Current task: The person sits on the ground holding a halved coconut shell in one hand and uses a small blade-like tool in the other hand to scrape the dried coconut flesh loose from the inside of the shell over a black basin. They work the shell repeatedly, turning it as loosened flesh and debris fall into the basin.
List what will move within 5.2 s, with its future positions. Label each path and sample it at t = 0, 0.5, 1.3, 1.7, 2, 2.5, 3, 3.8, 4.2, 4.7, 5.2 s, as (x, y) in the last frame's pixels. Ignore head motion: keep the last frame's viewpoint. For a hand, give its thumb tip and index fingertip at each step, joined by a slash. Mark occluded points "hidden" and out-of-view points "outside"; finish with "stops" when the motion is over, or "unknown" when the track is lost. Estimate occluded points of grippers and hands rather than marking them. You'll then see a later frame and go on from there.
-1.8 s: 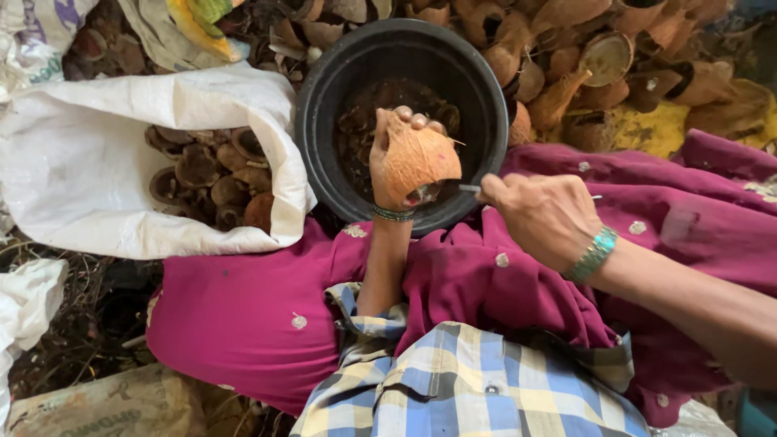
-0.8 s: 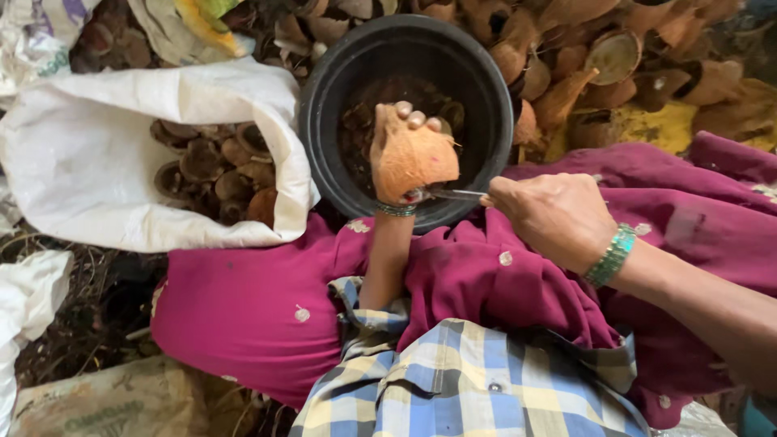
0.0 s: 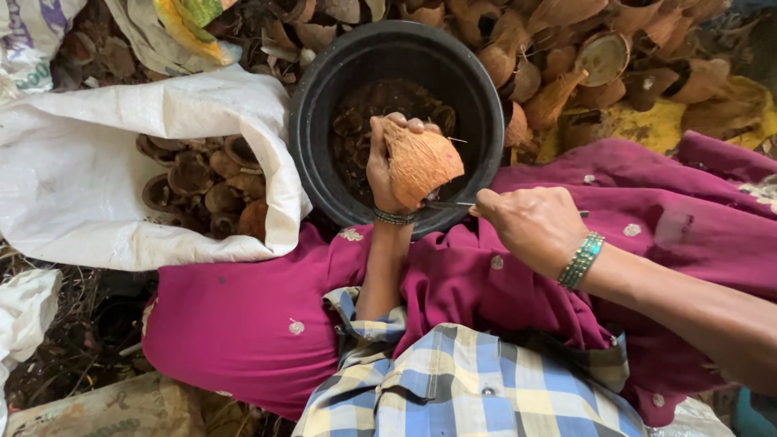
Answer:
brown fibrous coconut shell half: (422, 164) (406, 152) (427, 173) (425, 154) (383, 153) (406, 158) (404, 146) (410, 155) (418, 163) (414, 157) (429, 163)
thin metal scraping blade: (461, 205) (456, 184) (462, 209) (450, 195) (450, 181) (457, 195) (471, 180) (458, 195) (457, 201) (459, 201) (463, 200)
left hand: (370, 121)/(400, 123) (352, 118)/(380, 116) (376, 123)/(406, 132) (359, 121)/(389, 118) (333, 120)/(355, 118) (347, 116)/(378, 116) (390, 117)/(390, 114) (356, 115)/(382, 122) (361, 114)/(391, 125) (357, 118)/(387, 125) (371, 120)/(408, 125)
right hand: (478, 214)/(493, 212) (479, 197)/(486, 195) (478, 218)/(492, 214) (467, 192)/(476, 192) (466, 189)/(490, 191) (474, 190)/(486, 192) (501, 188)/(506, 188) (477, 206)/(506, 205) (478, 212)/(504, 209) (477, 211)/(496, 207) (490, 204)/(496, 206)

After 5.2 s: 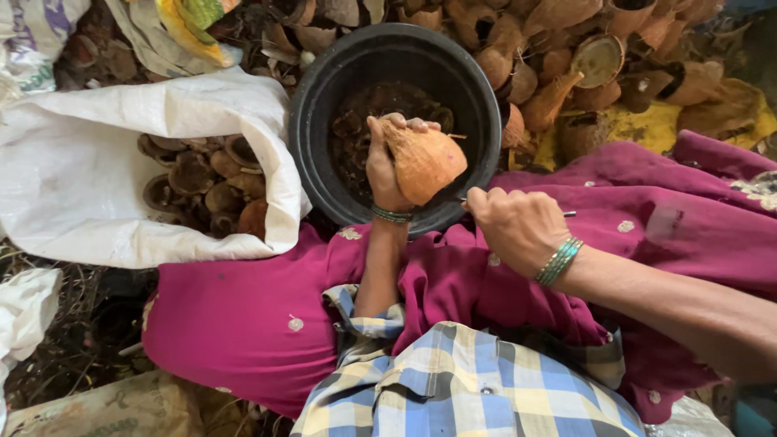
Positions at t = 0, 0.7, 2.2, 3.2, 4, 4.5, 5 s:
brown fibrous coconut shell half: (427, 164) (414, 157) (404, 152) (394, 144) (402, 156) (407, 161) (391, 148)
thin metal scraping blade: (461, 200) (457, 195) (449, 199) (453, 167) (445, 195) (447, 196) (433, 190)
left hand: (370, 121)/(407, 126) (357, 117)/(388, 124) (362, 114)/(384, 121) (344, 114)/(368, 109) (341, 116)/(374, 123) (342, 120)/(380, 125) (330, 119)/(365, 118)
right hand: (487, 204)/(493, 206) (480, 203)/(489, 199) (489, 203)/(478, 191) (483, 179)/(483, 182) (464, 201)/(490, 203) (462, 204)/(476, 203) (454, 198)/(469, 198)

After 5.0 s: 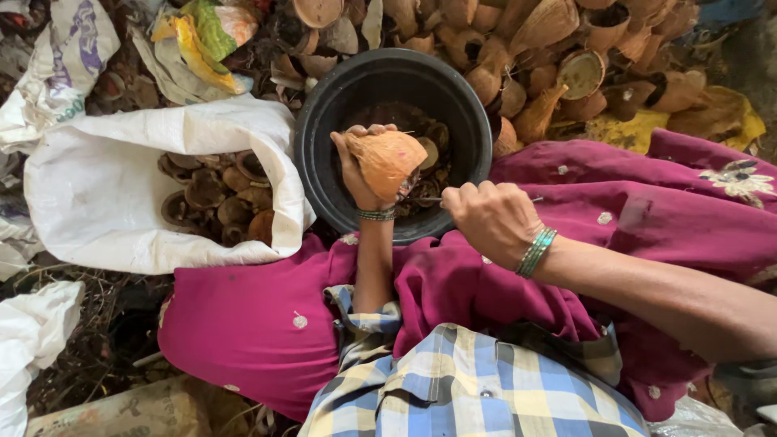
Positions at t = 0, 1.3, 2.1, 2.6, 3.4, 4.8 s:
brown fibrous coconut shell half: (391, 163) (409, 172) (394, 165) (409, 174) (401, 171) (421, 180)
left hand: (334, 138)/(365, 135) (348, 136)/(384, 139) (338, 135)/(370, 138) (351, 134)/(386, 140) (345, 130)/(379, 137) (378, 132)/(410, 142)
right hand: (451, 206)/(466, 205) (451, 210)/(471, 211) (454, 198)/(481, 201) (470, 213)/(473, 214) (460, 202)/(477, 202) (459, 225)/(473, 226)

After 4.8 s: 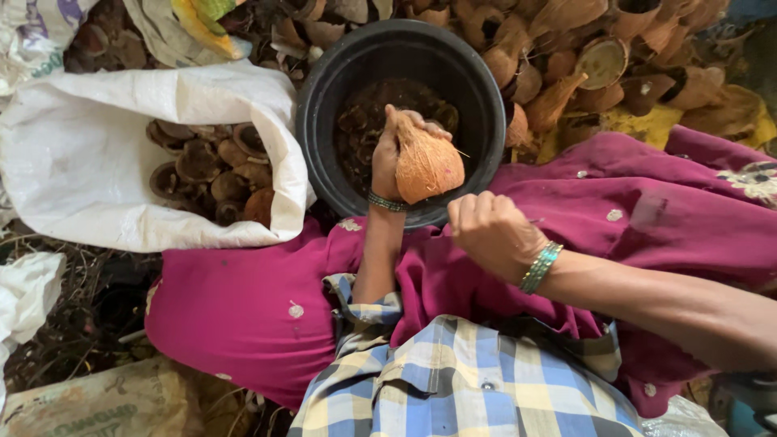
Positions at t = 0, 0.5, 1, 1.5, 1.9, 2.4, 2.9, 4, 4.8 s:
brown fibrous coconut shell half: (427, 165) (411, 149) (431, 165) (416, 148) (437, 162) (419, 147) (420, 147) (413, 124) (433, 147)
thin metal scraping blade: hidden (453, 180) (454, 179) (456, 179) hidden hidden hidden (500, 147) (482, 197)
left hand: (385, 110)/(419, 124) (364, 107)/(396, 115) (383, 110)/(418, 122) (360, 108)/(397, 112) (388, 106)/(424, 118) (365, 109)/(400, 113) (364, 108)/(400, 112) (350, 98)/(393, 82) (395, 107)/(422, 113)
right hand: (465, 214)/(479, 216) (479, 188)/(490, 192) (475, 210)/(484, 213) (480, 184)/(490, 187) (475, 208)/(487, 209) (476, 187)/(483, 192) (477, 171)/(483, 170) (538, 155)/(547, 147) (513, 204)/(532, 208)

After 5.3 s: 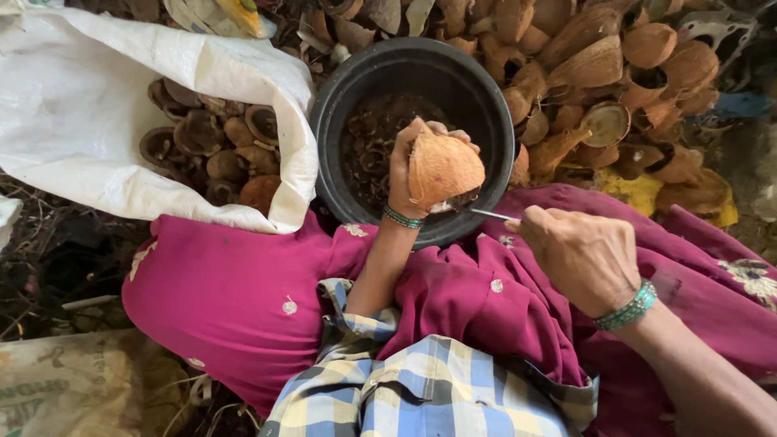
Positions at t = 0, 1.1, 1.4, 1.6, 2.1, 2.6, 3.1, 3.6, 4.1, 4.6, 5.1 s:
brown fibrous coconut shell half: (444, 169) (460, 173) (456, 172) (448, 168) (452, 177) (457, 196) (448, 185) (446, 182) (455, 197) (443, 176) (445, 180)
thin metal scraping blade: (490, 215) (480, 213) (484, 221) (494, 215) (485, 228) (485, 235) (481, 232) (485, 231) (476, 238) (474, 220) (476, 224)
left hand: (411, 123)/(436, 135) (441, 126)/(471, 138) (437, 125)/(469, 136) (426, 117)/(461, 133) (441, 125)/(458, 146) (460, 144)/(470, 168) (449, 134)/(468, 157) (440, 127)/(456, 150) (450, 147)/(466, 169) (427, 124)/(448, 143) (428, 127)/(449, 146)
right hand: (518, 224)/(544, 233) (497, 224)/(526, 229) (506, 230)/(527, 231) (519, 227)/(537, 230) (535, 235)/(512, 212) (519, 243)/(514, 229) (503, 239)/(505, 234) (518, 240)/(510, 226) (500, 250)/(504, 234) (507, 230)/(503, 230) (507, 233)/(516, 238)

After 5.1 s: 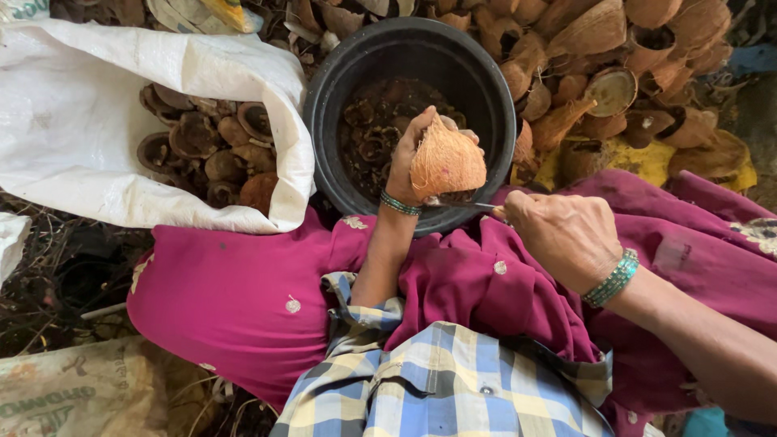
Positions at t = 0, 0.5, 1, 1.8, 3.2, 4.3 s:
brown fibrous coconut shell half: (447, 164) (450, 168) (454, 161) (453, 173) (433, 160) (416, 144)
thin metal scraping blade: (481, 206) (475, 210) (479, 209) (486, 208) (466, 205) (461, 191)
left hand: (425, 110)/(448, 129) (430, 114)/(452, 133) (426, 110)/(446, 124) (435, 122)/(458, 140) (402, 108)/(432, 125) (374, 105)/(404, 112)
right hand: (513, 213)/(523, 218) (516, 218)/(514, 217) (492, 204)/(500, 209) (506, 215)/(510, 215) (484, 213)/(511, 219) (482, 201)/(492, 202)

